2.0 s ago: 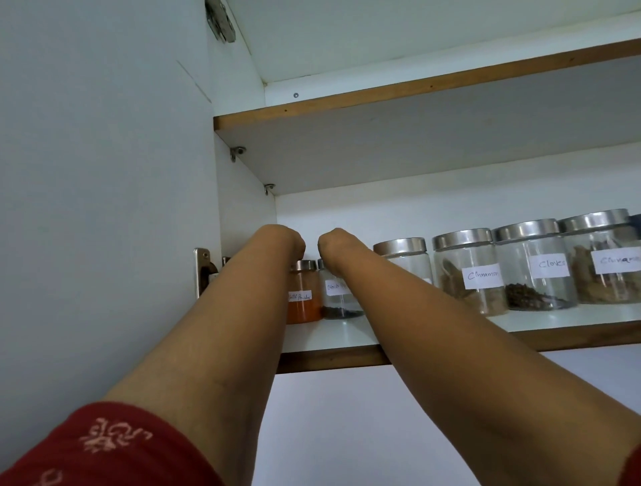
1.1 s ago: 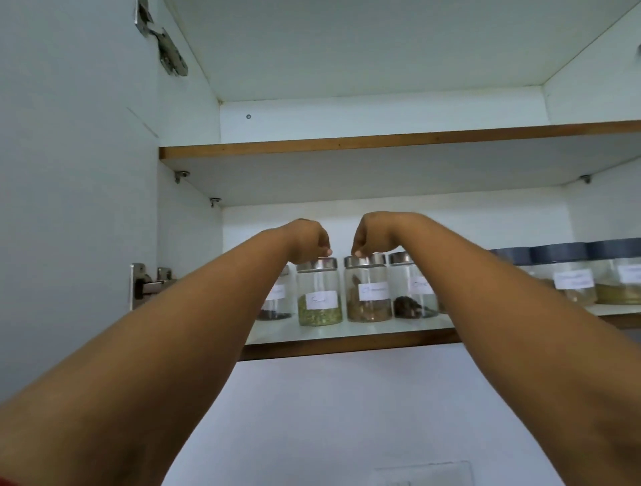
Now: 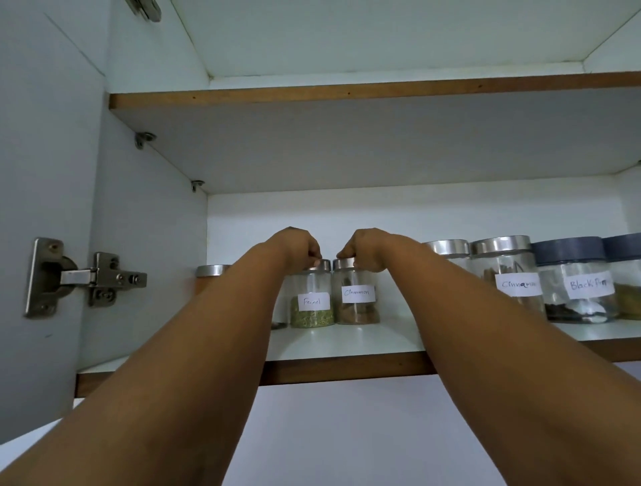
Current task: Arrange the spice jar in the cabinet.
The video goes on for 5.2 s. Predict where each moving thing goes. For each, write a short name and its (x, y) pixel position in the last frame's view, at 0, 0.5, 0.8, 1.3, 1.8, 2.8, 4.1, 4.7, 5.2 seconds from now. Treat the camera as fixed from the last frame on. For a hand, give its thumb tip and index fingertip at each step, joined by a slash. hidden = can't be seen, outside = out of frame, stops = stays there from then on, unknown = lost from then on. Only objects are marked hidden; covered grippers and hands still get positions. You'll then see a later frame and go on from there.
steel-lidded cloves jar: (450, 253) (450, 253) (450, 253) (468, 283) (459, 283) (412, 288) (416, 279) stops
steel-lidded cinnamon jar: (509, 276) (509, 276) (509, 276) (520, 282) (510, 282) (451, 284) (446, 284) stops
grey-lidded black pepper jar: (575, 281) (575, 281) (575, 281) (575, 281) (575, 281) (575, 281) (575, 281) (600, 279) (555, 283)
grey-lidded coriander powder jar: (626, 277) (626, 277) (626, 277) (626, 277) (626, 277) (626, 277) (626, 277) outside (616, 279)
left hand: (317, 258)/(317, 255) (330, 231)/(318, 214) (438, 210)/(426, 192) (464, 240)/(443, 241) (456, 247)/(440, 246) (408, 258)/(401, 256) (563, 179)/(530, 160) (580, 223)/(563, 216) (560, 246)/(543, 248)
right hand: (362, 252)/(339, 248) (407, 175)/(394, 169) (495, 179)/(479, 180) (519, 239)/(486, 234) (505, 225)/(475, 227) (460, 244)/(436, 235) outside outside/(640, 221) (630, 238)/(592, 239)

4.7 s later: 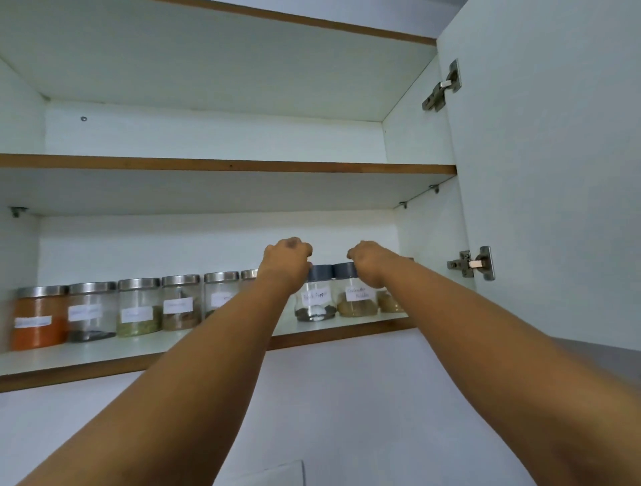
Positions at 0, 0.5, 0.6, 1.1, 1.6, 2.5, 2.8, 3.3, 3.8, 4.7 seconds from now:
grey-lidded black pepper jar: (314, 294) (311, 294) (309, 294) (300, 292) (299, 294) (295, 290) stops
grey-lidded coriander powder jar: (355, 291) (348, 290) (344, 290) (332, 290) stops
grey-lidded masala jar: (389, 300) (389, 300) (389, 300) (389, 300) (389, 300) (395, 285) (380, 286) (362, 286) stops
left hand: (303, 258)/(303, 251) (313, 269)/(306, 269) (305, 269)/(303, 271) (297, 269)/(292, 268) (291, 270)/(288, 267) (323, 305)/(308, 329) (314, 318)/(309, 339) (313, 315)/(308, 334) stops
right hand: (365, 267)/(351, 254) (355, 264)/(343, 262) (351, 263)/(339, 261) (336, 267)/(326, 261) (336, 268)/(321, 251) (406, 262)/(393, 255) (391, 262)/(382, 258) (369, 266)/(364, 262) (373, 268)/(363, 262) (378, 273)/(376, 257)

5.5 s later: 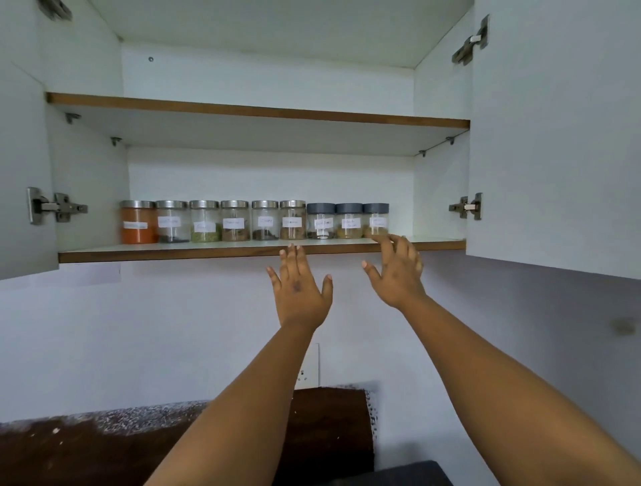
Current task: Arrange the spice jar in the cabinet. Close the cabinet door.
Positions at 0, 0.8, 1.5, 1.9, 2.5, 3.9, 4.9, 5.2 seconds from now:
right-hinged wooden cabinet door: (559, 125) (638, 72) (534, 75) (426, 110) (379, 126) (369, 100) stops
left-hinged wooden cabinet door: (24, 140) (24, 140) (24, 140) (24, 140) (24, 140) outside (116, 71) (160, 96)
left hand: (327, 272)/(297, 247) outside (555, 302)/(484, 273) (330, 274)/(325, 268) (293, 258)/(291, 254) unknown
right hand: (366, 259)/(376, 237) outside (478, 237)/(537, 159) (323, 248)/(332, 184) (289, 237)/(307, 203) outside (177, 207)/(216, 167) (279, 233)/(285, 200)

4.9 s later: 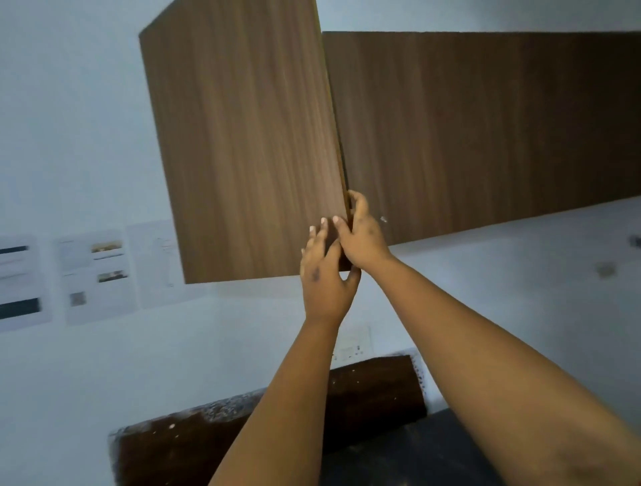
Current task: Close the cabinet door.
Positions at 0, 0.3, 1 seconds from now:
left-hinged wooden cabinet door: (250, 140) (262, 150) (261, 169)
left hand: (355, 259)/(342, 231) (370, 250)/(359, 227) (357, 244)/(345, 226)
right hand: (338, 214)/(350, 190) (365, 226)/(364, 205) (362, 236)/(370, 213)

